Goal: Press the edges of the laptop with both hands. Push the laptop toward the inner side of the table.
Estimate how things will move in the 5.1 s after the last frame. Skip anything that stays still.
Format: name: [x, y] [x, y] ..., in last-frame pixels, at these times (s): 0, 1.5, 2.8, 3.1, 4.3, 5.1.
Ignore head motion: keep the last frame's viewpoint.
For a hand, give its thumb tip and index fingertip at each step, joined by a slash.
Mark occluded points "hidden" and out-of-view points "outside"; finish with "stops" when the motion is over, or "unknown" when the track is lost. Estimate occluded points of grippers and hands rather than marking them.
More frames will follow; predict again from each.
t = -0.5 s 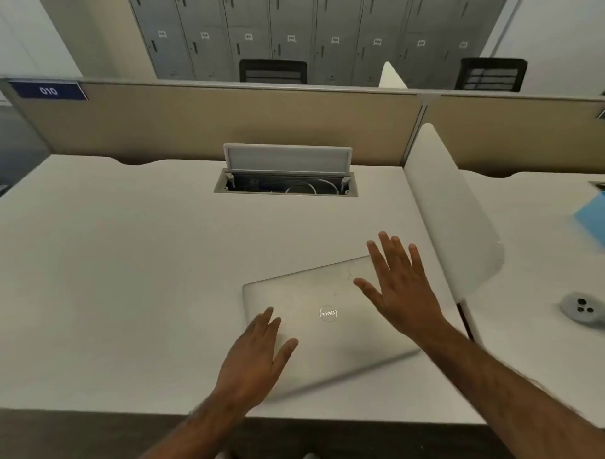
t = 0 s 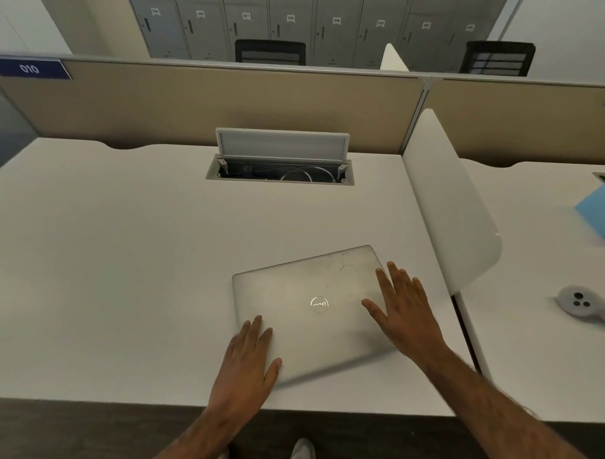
silver Dell laptop: [320, 308] [321, 309] [322, 308] [321, 308] [246, 270] [231, 249]
left hand: [279, 356]/[269, 325] [256, 338]/[244, 336] [259, 329]/[245, 337] [259, 332]/[249, 338] [184, 288]/[170, 290] [173, 250]/[163, 256]
right hand: [368, 301]/[381, 269] [381, 298]/[394, 306] [376, 299]/[405, 294] [381, 301]/[406, 292] [305, 270]/[326, 261] [284, 258]/[303, 253]

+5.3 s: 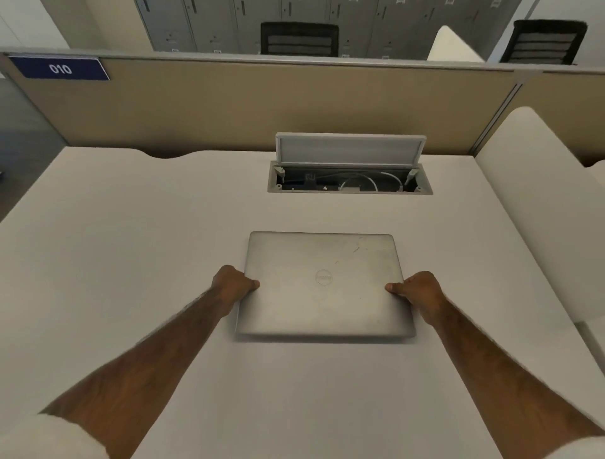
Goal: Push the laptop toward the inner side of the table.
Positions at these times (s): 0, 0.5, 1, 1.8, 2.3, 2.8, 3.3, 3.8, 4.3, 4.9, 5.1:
right hand: [385, 290]/[410, 290] [382, 292]/[407, 296] [383, 288]/[393, 292] [388, 294]/[394, 288] [389, 289]/[393, 283] [390, 285]/[393, 281] [388, 285]/[393, 284] stops

